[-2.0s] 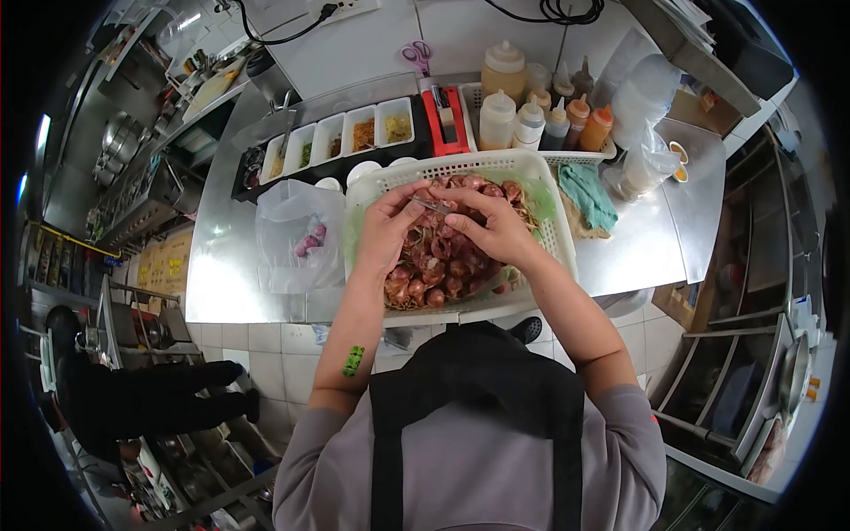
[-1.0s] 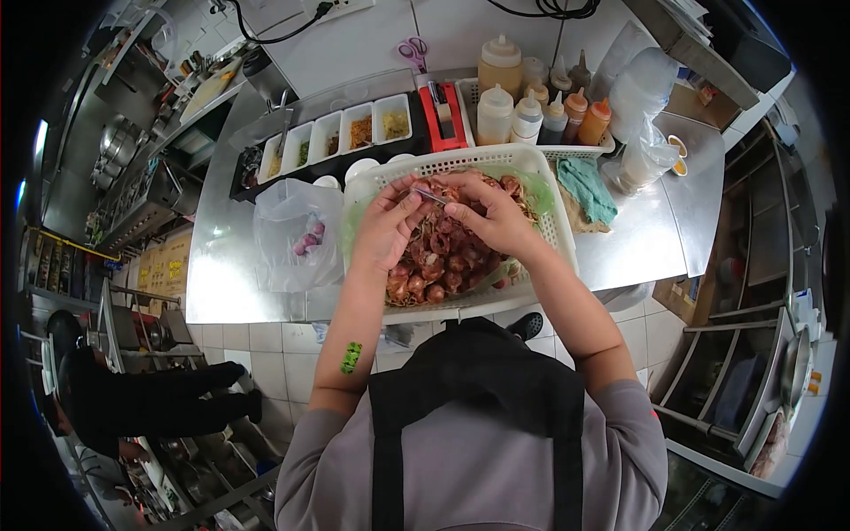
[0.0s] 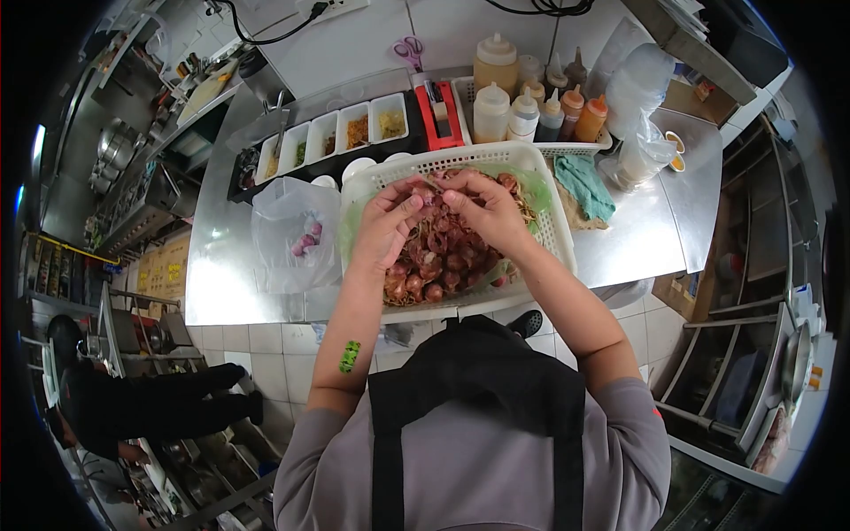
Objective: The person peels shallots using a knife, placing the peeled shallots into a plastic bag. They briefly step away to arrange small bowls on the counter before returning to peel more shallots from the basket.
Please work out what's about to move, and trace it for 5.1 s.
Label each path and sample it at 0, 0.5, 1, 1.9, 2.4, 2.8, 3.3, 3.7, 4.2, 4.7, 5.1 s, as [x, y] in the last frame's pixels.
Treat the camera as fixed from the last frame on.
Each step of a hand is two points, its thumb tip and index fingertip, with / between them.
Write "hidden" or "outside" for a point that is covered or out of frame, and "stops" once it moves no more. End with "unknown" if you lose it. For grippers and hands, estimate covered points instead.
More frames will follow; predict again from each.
small paring knife: [442, 191] [435, 200] [438, 191] [438, 196] [457, 180] [442, 203] [435, 202] [451, 187] [440, 205] [440, 201] [448, 187]
purple shallot: [424, 195] [419, 195] [425, 194] [422, 194] [429, 195] [423, 195] [424, 201] [440, 206] [418, 199] [424, 197] [423, 204]
left hand: [413, 197]/[418, 179] [412, 195]/[415, 184] [416, 197]/[419, 186] [418, 198]/[414, 185] [418, 198]/[427, 176] [419, 200]/[422, 180] [427, 203]/[432, 190] [436, 210]/[445, 197] [407, 192]/[417, 187] [421, 204]/[424, 187] [427, 213]/[424, 182]

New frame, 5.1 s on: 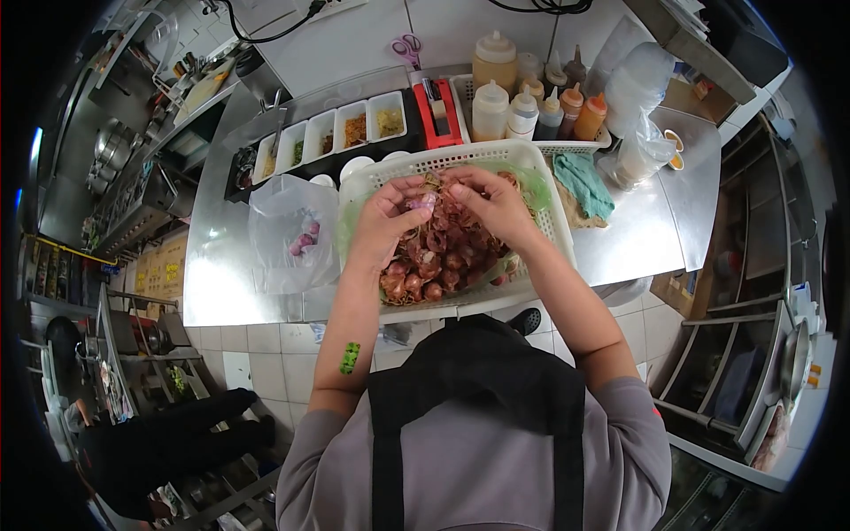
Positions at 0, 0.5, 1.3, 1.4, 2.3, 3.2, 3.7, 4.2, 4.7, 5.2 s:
small paring knife: [448, 186] [437, 199] [434, 197] [436, 195] [443, 195] [464, 173] [435, 196] [442, 189] [435, 196] [444, 186]
purple shallot: [422, 203] [418, 198] [414, 195] [415, 194] [423, 193] [407, 181] [417, 186] [421, 187] [417, 185] [424, 190]
left hand: [427, 212]/[424, 181] [422, 203]/[422, 188] [416, 199]/[419, 184] [418, 200]/[420, 183] [425, 205]/[421, 176] [398, 186]/[402, 172] [418, 194]/[404, 188] [421, 194]/[414, 181] [409, 192]/[409, 177] [415, 190]/[421, 176]
right hand: [452, 192]/[443, 181] [443, 207]/[432, 189] [442, 205]/[432, 188] [443, 203]/[433, 187] [449, 198]/[435, 183] [464, 179]/[460, 175] [440, 203]/[434, 179] [446, 194]/[438, 179] [441, 203]/[434, 179] [449, 195]/[439, 180]

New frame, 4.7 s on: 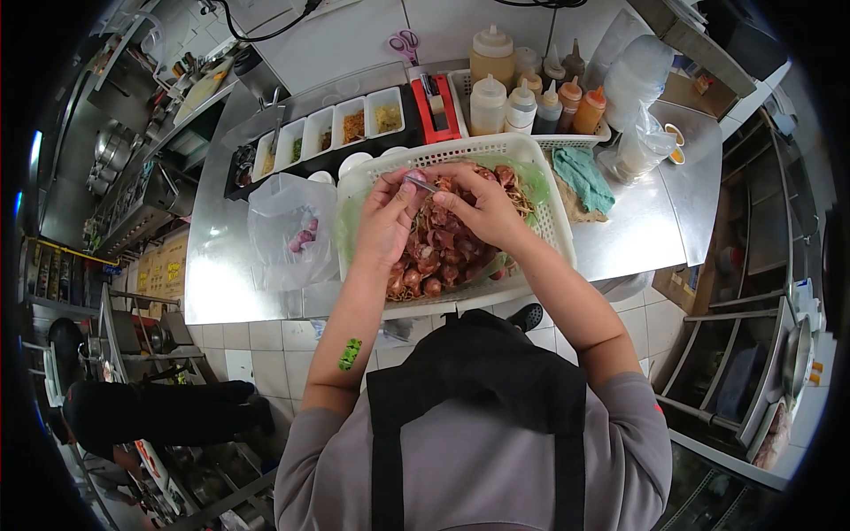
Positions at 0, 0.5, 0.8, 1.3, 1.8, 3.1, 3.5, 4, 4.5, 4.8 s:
small paring knife: [432, 190] [441, 181] [449, 171] [437, 189] [437, 186] [433, 189] [430, 186] [439, 178] [440, 188] [431, 189]
left hand: [406, 186]/[406, 172] [412, 185]/[418, 170] [412, 188]/[423, 171] [406, 185]/[407, 167] [409, 188]/[410, 171] [408, 190]/[400, 166] [409, 190]/[399, 176] [411, 189]/[404, 170] [418, 190]/[408, 169] [421, 195]/[412, 183]
right hand: [438, 197]/[430, 174] [446, 189]/[436, 174] [455, 179]/[445, 166] [443, 197]/[432, 170] [443, 193]/[433, 177] [441, 197]/[434, 166] [436, 197]/[429, 174] [445, 185]/[434, 172] [446, 193]/[444, 177] [439, 196]/[437, 176]

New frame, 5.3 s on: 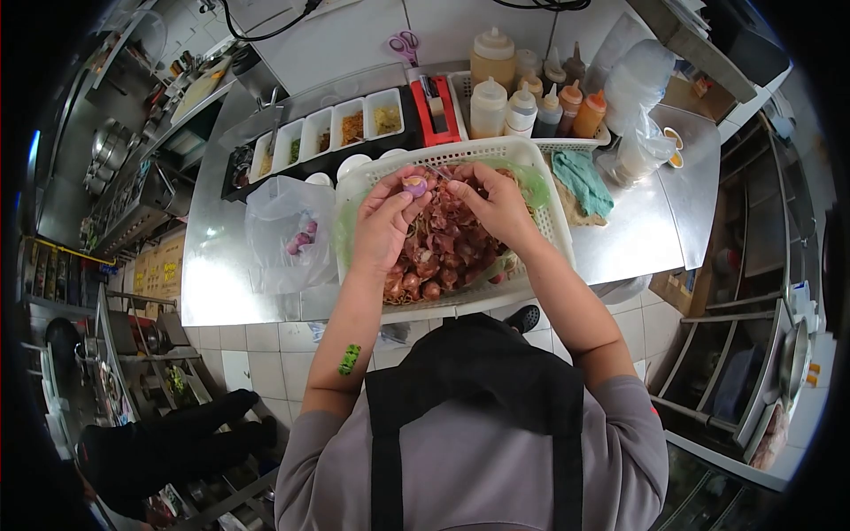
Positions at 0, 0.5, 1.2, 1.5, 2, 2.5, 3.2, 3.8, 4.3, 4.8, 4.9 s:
small paring knife: [446, 178] [448, 180] [460, 196] [448, 182] [440, 208] [459, 182] [500, 153] [530, 142] [467, 194] [451, 196] [453, 191]
purple shallot: [414, 186] [408, 183] [312, 229] stops
reddish-brown shallot with dry skin: hidden hidden hidden hidden [382, 225] [397, 197] [430, 159] hidden hidden hidden hidden
left hand: [406, 191]/[411, 169] [387, 184]/[402, 163] [321, 228]/[312, 216] [409, 251]/[401, 237] [380, 223]/[389, 223] [389, 195]/[390, 199] [416, 149]/[431, 149] [482, 164]/[479, 124] [440, 270]/[421, 254] [380, 194]/[391, 202] [397, 188]/[378, 190]
right hand: [452, 187]/[457, 178] [458, 189]/[456, 174] [459, 198]/[455, 187] [461, 196]/[456, 181] [452, 211]/[437, 191] [464, 184]/[458, 162] [496, 161]/[488, 155] [526, 149]/[524, 142] [468, 197]/[472, 184] [460, 208]/[446, 185] [462, 201]/[449, 177]

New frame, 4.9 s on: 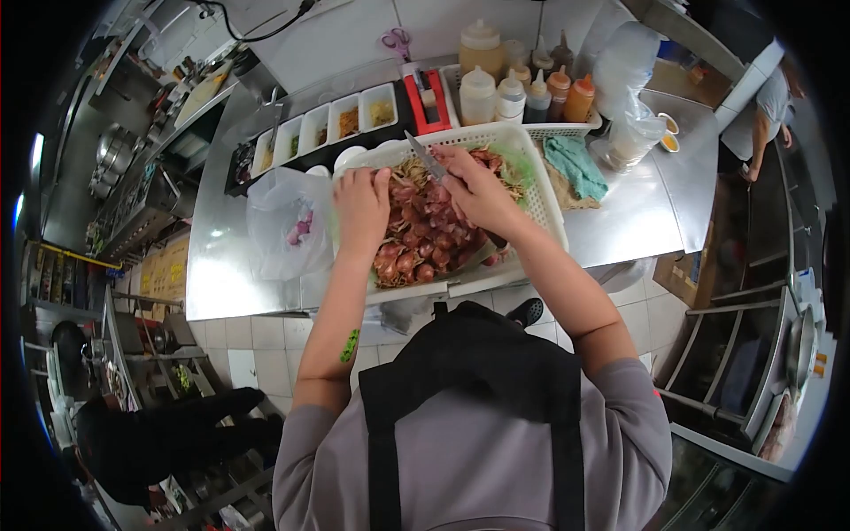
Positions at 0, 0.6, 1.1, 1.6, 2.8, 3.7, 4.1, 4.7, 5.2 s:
small red shallot: [379, 175] [403, 159] [386, 142] [399, 154] [411, 171] [411, 164] [409, 164] [423, 173] [423, 169]
left hand: [386, 171]/[370, 174] [397, 147]/[399, 157] [386, 141]/[385, 133] [405, 154]/[393, 148] [406, 166]/[414, 159] [397, 165]/[409, 150] [402, 166]/[410, 150] [422, 177]/[425, 162] [418, 172]/[419, 158]
right hand: [448, 179]/[435, 158] [438, 185]/[430, 167] [451, 161]/[444, 151] [450, 176]/[436, 154] [435, 181]/[423, 156] [443, 165]/[433, 151] [438, 184]/[425, 160] [432, 177]/[432, 168] [437, 168]/[440, 162]

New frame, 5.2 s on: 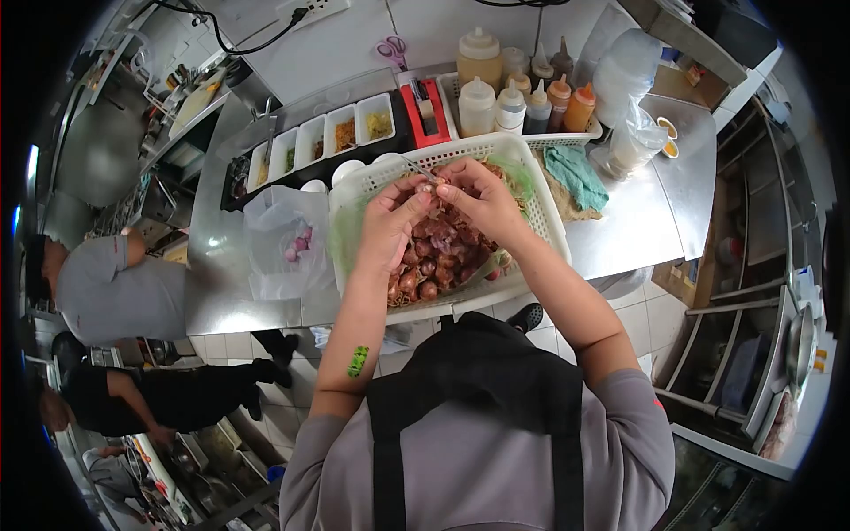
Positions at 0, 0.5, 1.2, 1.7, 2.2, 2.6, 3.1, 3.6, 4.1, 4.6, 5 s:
small red shallot: [425, 190] [413, 183] [418, 184] [412, 191] [419, 188] [406, 196] [389, 206] [387, 208] [414, 185] [412, 184] [419, 190]
left hand: [420, 194]/[420, 178] [407, 192]/[411, 169] [417, 194]/[416, 173] [413, 197]/[407, 178] [417, 199]/[410, 181] [417, 188]/[421, 174] [409, 211]/[402, 198] [409, 215]/[407, 199] [385, 180]/[394, 168] [404, 190]/[404, 176] [411, 196]/[410, 181]
right hand: [439, 190]/[442, 183] [441, 190]/[432, 169] [444, 187]/[437, 171] [439, 204]/[428, 183] [442, 195]/[433, 176] [443, 196]/[435, 178] [436, 199]/[429, 184] [435, 202]/[428, 184] [458, 181]/[457, 176] [436, 200]/[426, 175] [435, 197]/[429, 178]

